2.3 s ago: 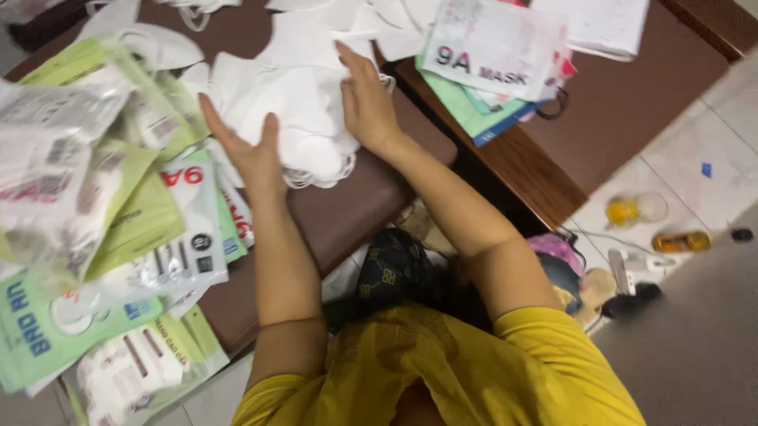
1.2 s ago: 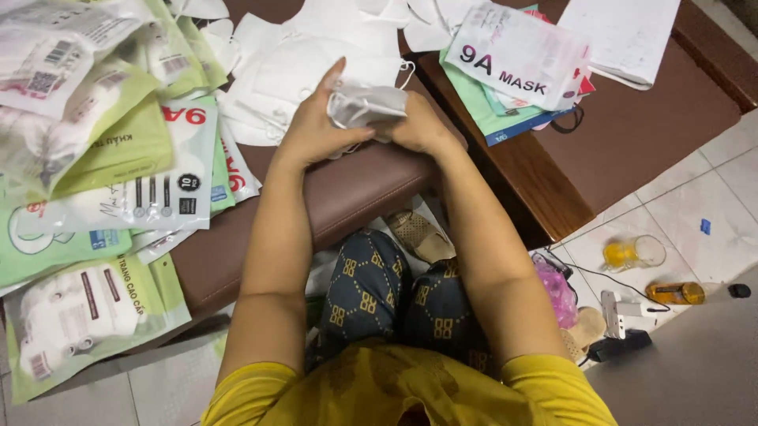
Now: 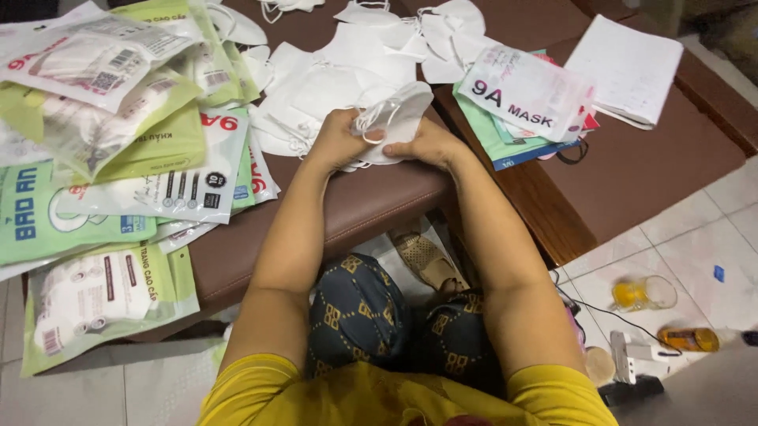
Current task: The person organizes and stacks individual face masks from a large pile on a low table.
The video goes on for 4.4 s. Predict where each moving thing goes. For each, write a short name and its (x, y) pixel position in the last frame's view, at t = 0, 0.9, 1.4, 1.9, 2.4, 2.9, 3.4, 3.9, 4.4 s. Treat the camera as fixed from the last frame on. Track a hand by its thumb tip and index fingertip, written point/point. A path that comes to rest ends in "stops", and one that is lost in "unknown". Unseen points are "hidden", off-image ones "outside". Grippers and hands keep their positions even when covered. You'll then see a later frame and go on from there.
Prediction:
stack of white face masks: (393, 121) (393, 116) (397, 107) (376, 96) (397, 90) (399, 98) (343, 131) (384, 136) (389, 137)
left hand: (382, 136)/(368, 129) (381, 133)/(376, 121) (375, 122)/(364, 105) (326, 107)/(307, 73) (295, 88)/(274, 92) (278, 80)/(272, 74) (330, 105)/(334, 98) (299, 104)/(262, 83) (295, 105)/(250, 83)
right hand: (382, 154)/(391, 128) (378, 144)/(383, 130) (392, 129)/(394, 110) (391, 114)/(392, 100) (414, 110)/(418, 92) (419, 87)/(424, 64) (358, 122)/(355, 111) (393, 124)/(389, 80) (399, 125)/(395, 93)

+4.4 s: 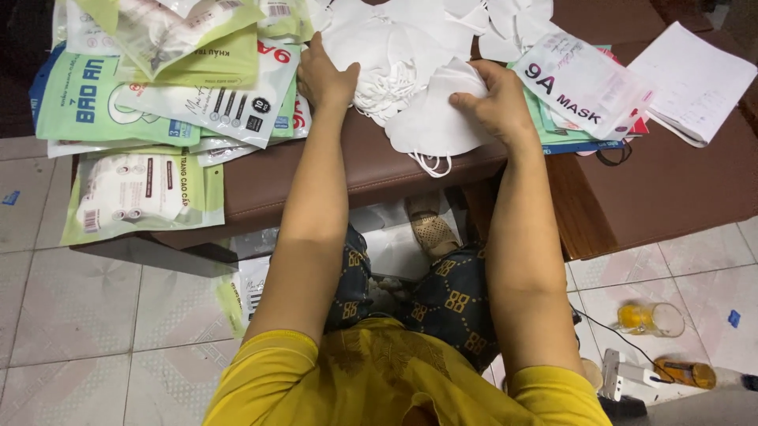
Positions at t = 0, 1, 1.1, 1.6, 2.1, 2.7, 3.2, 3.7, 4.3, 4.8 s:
stack of white face masks: (441, 115) (451, 85) (449, 88) (444, 93) (420, 99) (437, 86) (435, 88) (432, 90) (413, 101) (445, 67)
left hand: (353, 67)/(316, 34) (337, 53)/(337, 51) (348, 59)/(333, 47) (354, 64)/(350, 59) (413, 81)/(419, 53) (352, 67)/(332, 48) (353, 64)/(340, 64) (353, 63)/(349, 64) (406, 81)/(413, 58) (349, 67)/(332, 53)
right hand: (456, 103)/(459, 70) (473, 71)/(479, 40) (471, 75)/(483, 25) (461, 82)/(466, 57) (436, 100)/(436, 87) (461, 74)/(464, 55) (459, 78)/(461, 59) (455, 81)/(455, 64) (435, 95)/(428, 48) (471, 57)/(471, 43)

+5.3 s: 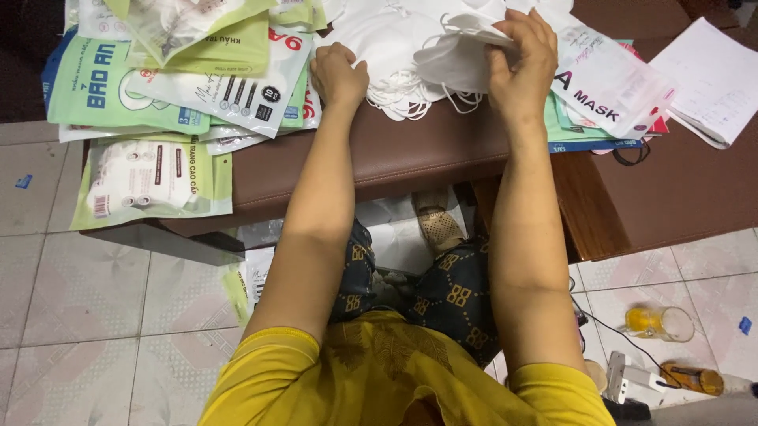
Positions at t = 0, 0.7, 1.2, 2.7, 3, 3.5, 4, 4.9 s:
stack of white face masks: (459, 59) (422, 100) (443, 78) (438, 81) (436, 84) (438, 82) (436, 84) (481, 36)
left hand: (359, 66)/(352, 63) (404, 63)/(402, 37) (352, 58)/(346, 42) (368, 63)/(366, 58) (361, 68)/(363, 47) (371, 59)/(360, 39) (362, 49)/(364, 37) (444, 103)/(445, 105)
right hand: (492, 50)/(495, 30) (449, 87)/(443, 71) (475, 67)/(473, 45) (470, 76)/(467, 53) (468, 78)/(467, 55) (468, 79)/(465, 57) (463, 81)/(462, 59) (514, 25)/(522, 9)

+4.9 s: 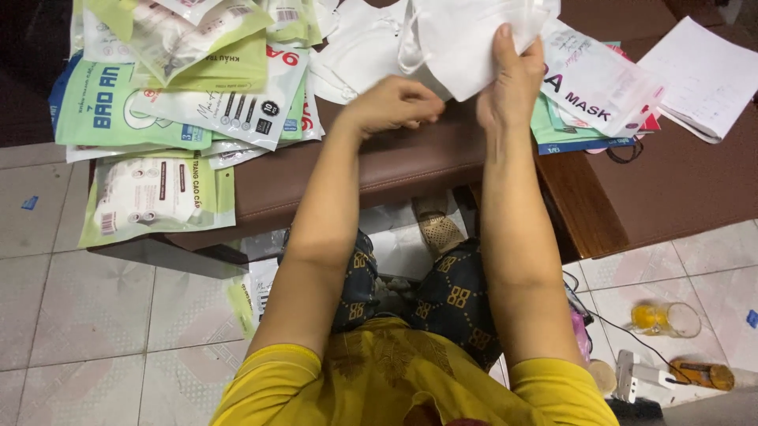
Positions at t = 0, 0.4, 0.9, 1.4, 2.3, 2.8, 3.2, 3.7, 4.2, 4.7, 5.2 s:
stack of white face masks: (471, 43) (427, 63) (431, 83) (426, 86) (426, 98) (429, 97) (429, 102) (398, 65) (403, 74) stops
left hand: (439, 109)/(440, 110) (412, 64)/(403, 45) (419, 118)/(404, 50) (407, 104)/(408, 92) (425, 113)/(424, 87) (434, 122)/(420, 89) (426, 121)/(431, 89) (374, 50)/(385, 51) (382, 55)/(400, 59) stops
right hand: (502, 31)/(510, 16) (448, 77)/(449, 66) (427, 120)/(445, 88) (435, 115)/(450, 89) (424, 133)/(439, 93) (431, 122)/(442, 100) (424, 127)/(433, 112) (470, 62)/(464, 46) (439, 78)/(441, 60) (436, 83)/(434, 70) (435, 79)/(435, 71)

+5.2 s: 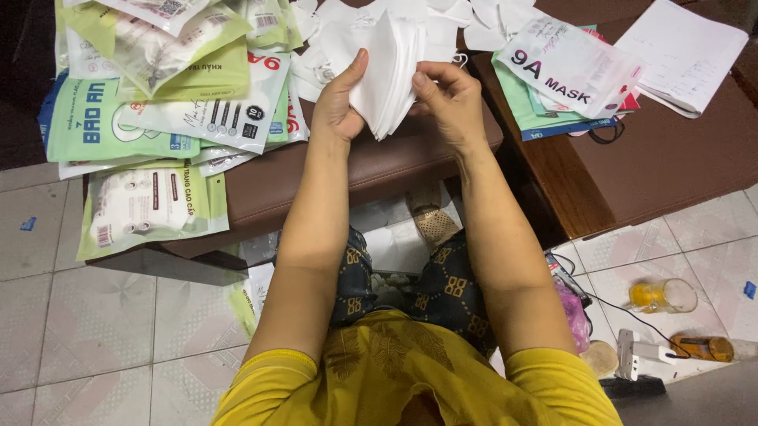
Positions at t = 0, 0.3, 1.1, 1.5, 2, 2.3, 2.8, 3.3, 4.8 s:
right hand: (415, 78)/(415, 69) (417, 87)/(428, 40) (415, 83)/(421, 49) (414, 81)/(415, 62) (413, 80)/(410, 61) (410, 84)/(413, 60) (413, 81)/(413, 60) (411, 86)/(418, 50) (413, 79)/(423, 41)

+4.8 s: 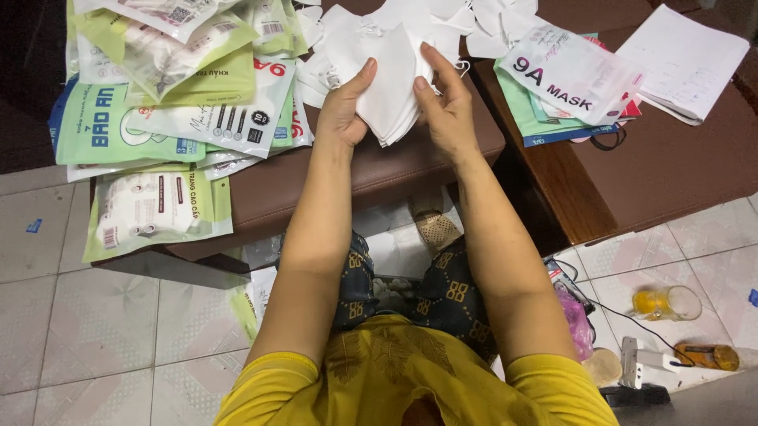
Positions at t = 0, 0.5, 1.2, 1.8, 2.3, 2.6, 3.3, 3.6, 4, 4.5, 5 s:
stack of white face masks: (386, 83) (403, 68) (357, 63) (354, 60) (340, 46) (410, 70) (510, 47) (520, 47) (518, 48) (513, 48) (496, 51)
white 9A MASK plastic bag: (571, 75) (571, 75) (566, 76) (557, 71) (416, 107) (416, 107) (409, 93) (399, 62) (405, 58) (401, 62) (434, 119)
left hand: (369, 68)/(375, 67) (366, 69)/(386, 67) (355, 71)/(355, 68) (352, 66)/(352, 60) (340, 58)/(323, 41) (400, 88)/(386, 57) (466, 134)/(461, 117) (401, 81)/(405, 65) (316, 51)/(317, 41) (316, 53)/(310, 45) (361, 56)/(353, 50)
right hand: (416, 85)/(425, 48) (428, 83)/(447, 53) (498, 101)/(506, 89) (485, 76)/(513, 39) (388, 110)/(393, 80) (431, 86)/(430, 71) (520, 60)/(528, 49) (528, 60)/(535, 46) (526, 59)/(534, 47) (521, 59)/(530, 44) (506, 58)/(514, 44)

